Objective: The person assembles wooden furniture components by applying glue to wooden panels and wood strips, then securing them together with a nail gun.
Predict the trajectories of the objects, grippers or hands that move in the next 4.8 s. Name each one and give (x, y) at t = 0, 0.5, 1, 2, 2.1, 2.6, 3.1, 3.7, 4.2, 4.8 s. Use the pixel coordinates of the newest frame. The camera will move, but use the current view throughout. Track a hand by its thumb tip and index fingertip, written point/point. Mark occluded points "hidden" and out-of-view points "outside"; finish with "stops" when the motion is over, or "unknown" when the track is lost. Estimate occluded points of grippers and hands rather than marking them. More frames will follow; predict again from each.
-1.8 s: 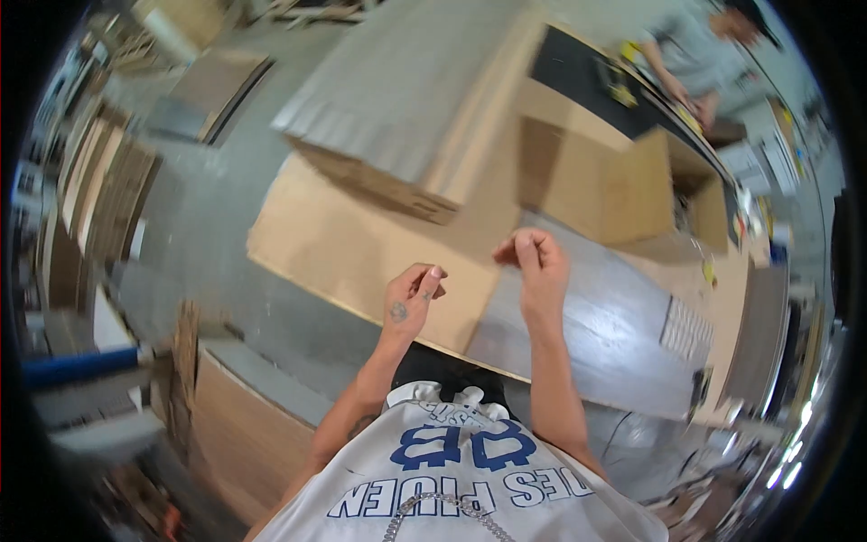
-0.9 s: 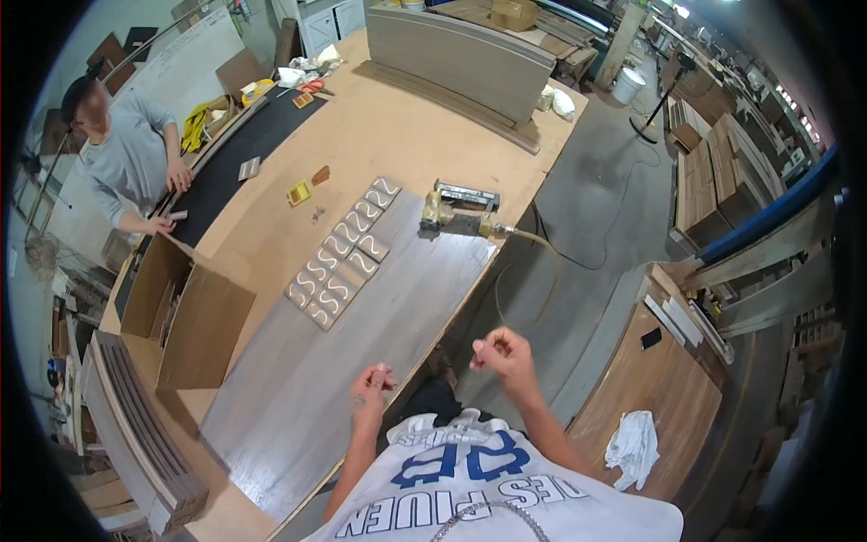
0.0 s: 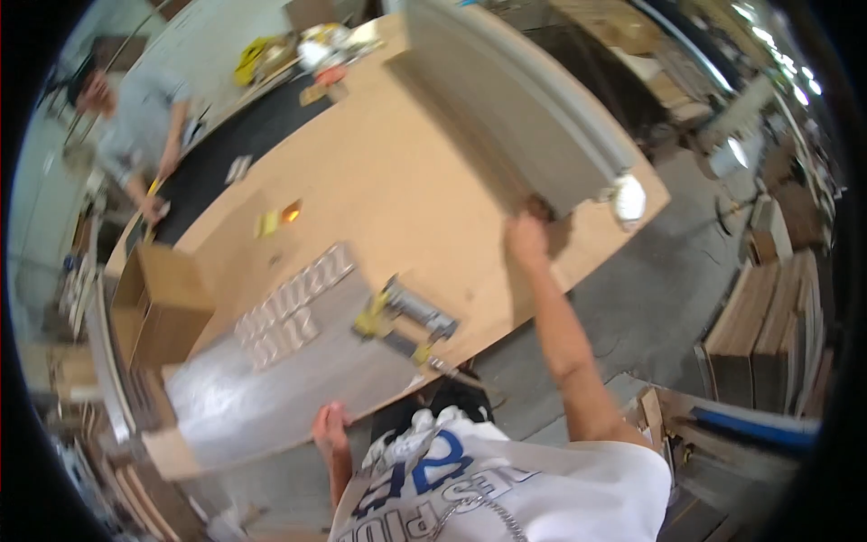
long wood strip with grey laminate: (458, 138) (474, 174) (453, 342) (234, 450) (242, 442) (264, 446) (272, 446) (278, 422) (275, 416) (278, 405)
long wood strip with grey laminate: (469, 131) (485, 172) (475, 324) (248, 421) (254, 412) (277, 422) (280, 424) (284, 396) (284, 390) (284, 381)
left hand: (333, 406)/(342, 412) (412, 321)/(417, 330) (434, 256)/(473, 257) (212, 449)/(214, 427) (216, 456)/(217, 434) (240, 433)/(212, 417) (252, 442)/(247, 416) (275, 427)/(258, 392) (266, 412)/(249, 391) (214, 411)/(211, 414)
right hand: (505, 232)/(516, 223) (485, 275)/(514, 251) (476, 473)/(521, 438) (326, 413)/(284, 394) (326, 403)/(290, 385) (344, 404)/(317, 377) (328, 418)/(313, 387) (307, 376)/(316, 382) (332, 406)/(314, 382) (354, 362)/(367, 339)

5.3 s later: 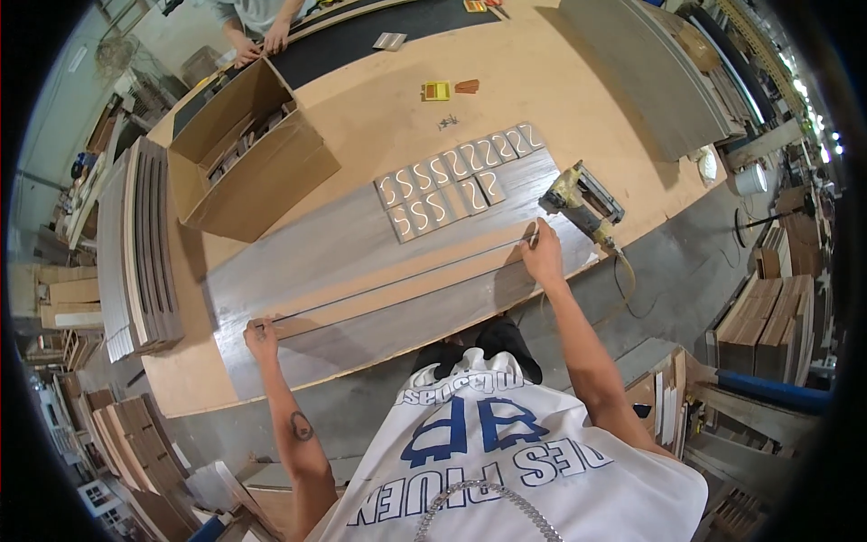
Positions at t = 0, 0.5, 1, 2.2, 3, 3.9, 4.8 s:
small grey block with glue squiggle: (490, 187) (490, 187) (507, 194) (529, 264) (530, 264) (526, 267) (524, 280)
left hand: (266, 317)/(253, 321) (246, 324)/(231, 329) (464, 299)/(451, 281) (484, 300)/(478, 271) (491, 296)/(483, 271) (488, 299)/(478, 271) (505, 291)/(503, 254)
right hand: (522, 243)/(539, 219) (508, 213)/(520, 191) (508, 216)/(520, 205) (527, 281)/(521, 259) (527, 282)/(520, 260) (526, 284)/(518, 264) (519, 292)/(530, 258)

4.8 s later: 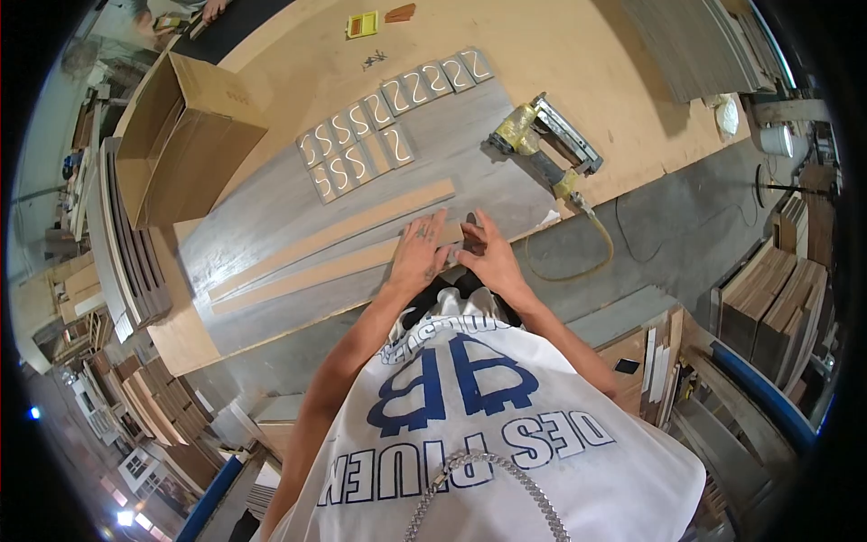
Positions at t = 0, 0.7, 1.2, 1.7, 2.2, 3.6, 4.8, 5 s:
yellow pneumatic nail gun: (545, 142) (545, 142) (545, 142) (545, 142) (545, 142) (505, 250) (495, 238) (517, 255)
right hand: (457, 254)/(479, 211) (459, 250)/(474, 214) (459, 264)/(469, 226) (467, 248)/(481, 219) (476, 238)/(483, 220) (496, 254)/(511, 261) (489, 243)/(501, 247) (506, 259)/(520, 264)

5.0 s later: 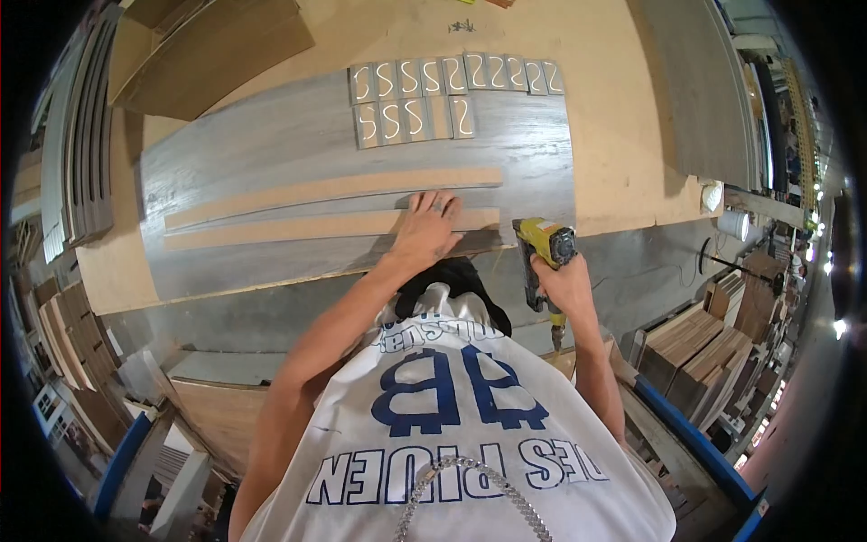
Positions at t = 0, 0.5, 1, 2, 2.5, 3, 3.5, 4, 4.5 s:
yellow pneumatic nail gun: (545, 257) (516, 264) (503, 260) (500, 242) (497, 239) (574, 178) (576, 188) stops
left hand: (456, 234)/(457, 197) (455, 236)/(455, 203) (448, 237)/(456, 204) (460, 237)/(460, 210) (459, 235)/(457, 207) (456, 236)/(456, 192) (455, 238)/(458, 199) (412, 176)/(413, 168) (460, 168)/(486, 160)
right hand: (535, 258)/(540, 266) (506, 265)/(509, 272) (492, 263)/(498, 273) (489, 247)/(502, 251) (489, 244)/(500, 246) (556, 203)/(573, 174) (480, 160)/(494, 130) (464, 146)/(495, 107) (505, 167)/(526, 139)

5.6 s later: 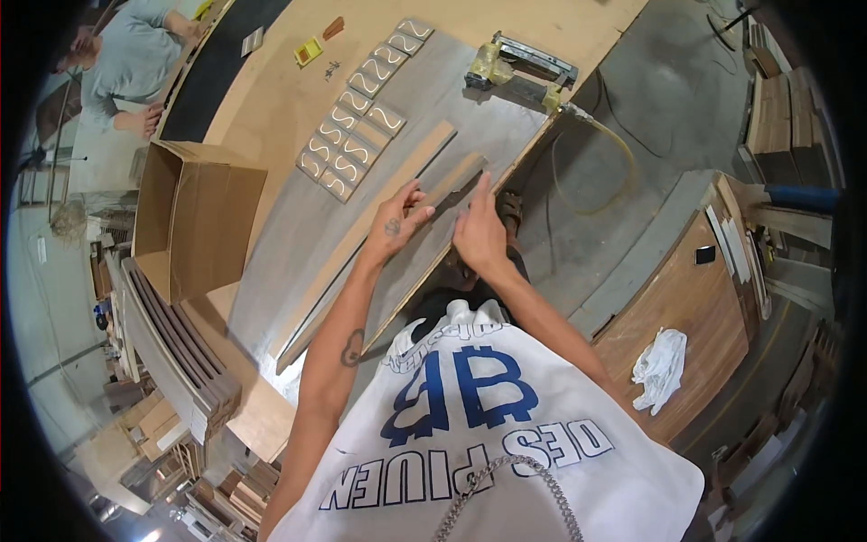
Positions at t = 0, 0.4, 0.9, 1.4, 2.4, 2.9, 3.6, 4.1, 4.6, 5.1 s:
long wood strip with grey laminate: (393, 257) (372, 269) (370, 280) (363, 286) (371, 282) (378, 283) (383, 284) stops
long wood strip with grey laminate: (355, 237) (355, 237) (355, 237) (355, 237) (355, 237) (355, 237) (355, 237) (355, 237) (355, 237) (356, 257)
left hand: (432, 213)/(418, 182) (435, 215)/(422, 183) (448, 221)/(440, 211) (454, 229)/(448, 223) (450, 211)/(434, 201) (459, 221)/(435, 203) (439, 248)/(413, 232) (433, 248)/(410, 232) (401, 220)/(389, 217) (430, 195)/(409, 175)
right hand: (465, 211)/(489, 173) (468, 230)/(466, 207) (477, 205)/(468, 167) (458, 225)/(460, 189) (594, 55)/(593, 27) (593, 66)/(591, 40) (559, 73)/(568, 74) (502, 184)/(473, 153) (476, 149)/(454, 119) (418, 128)/(401, 87)

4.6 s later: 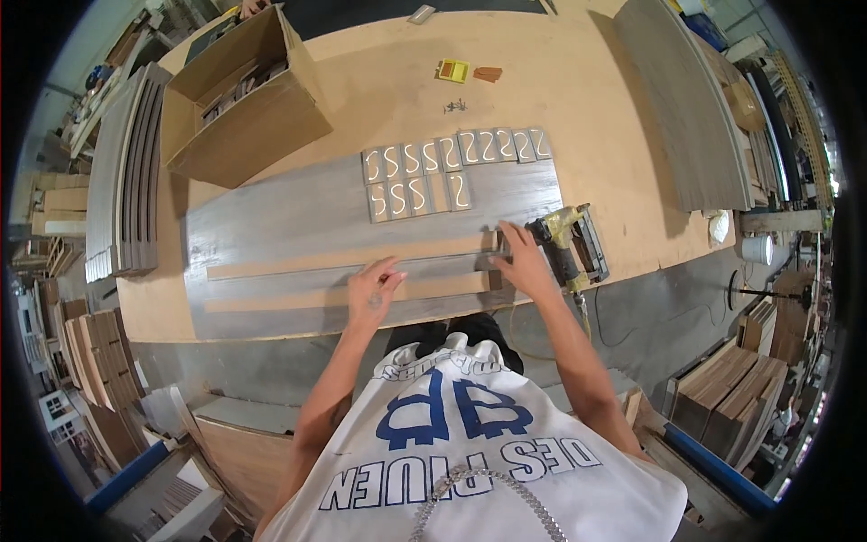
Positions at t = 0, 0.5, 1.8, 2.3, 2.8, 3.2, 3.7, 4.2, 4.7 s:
small grey block with glue squiggle: (458, 190) (458, 190) (494, 241) (494, 240) (494, 238) (484, 239) (480, 236) (491, 245) (488, 246)
left hand: (402, 273)/(395, 261) (434, 267)/(433, 239) (450, 261)/(447, 231) (451, 261)/(448, 231) (454, 259)/(452, 229) (450, 258)/(447, 232) (443, 256)/(439, 229) (463, 254)/(464, 215) (462, 253)/(464, 216)
right hand: (493, 263)/(499, 229) (468, 209)/(486, 169) (488, 256)/(487, 230) (487, 255)/(485, 229) (489, 256)/(486, 228) (488, 254)/(485, 230) (483, 248)/(479, 227) (479, 257)/(498, 224) (479, 257)/(493, 225)

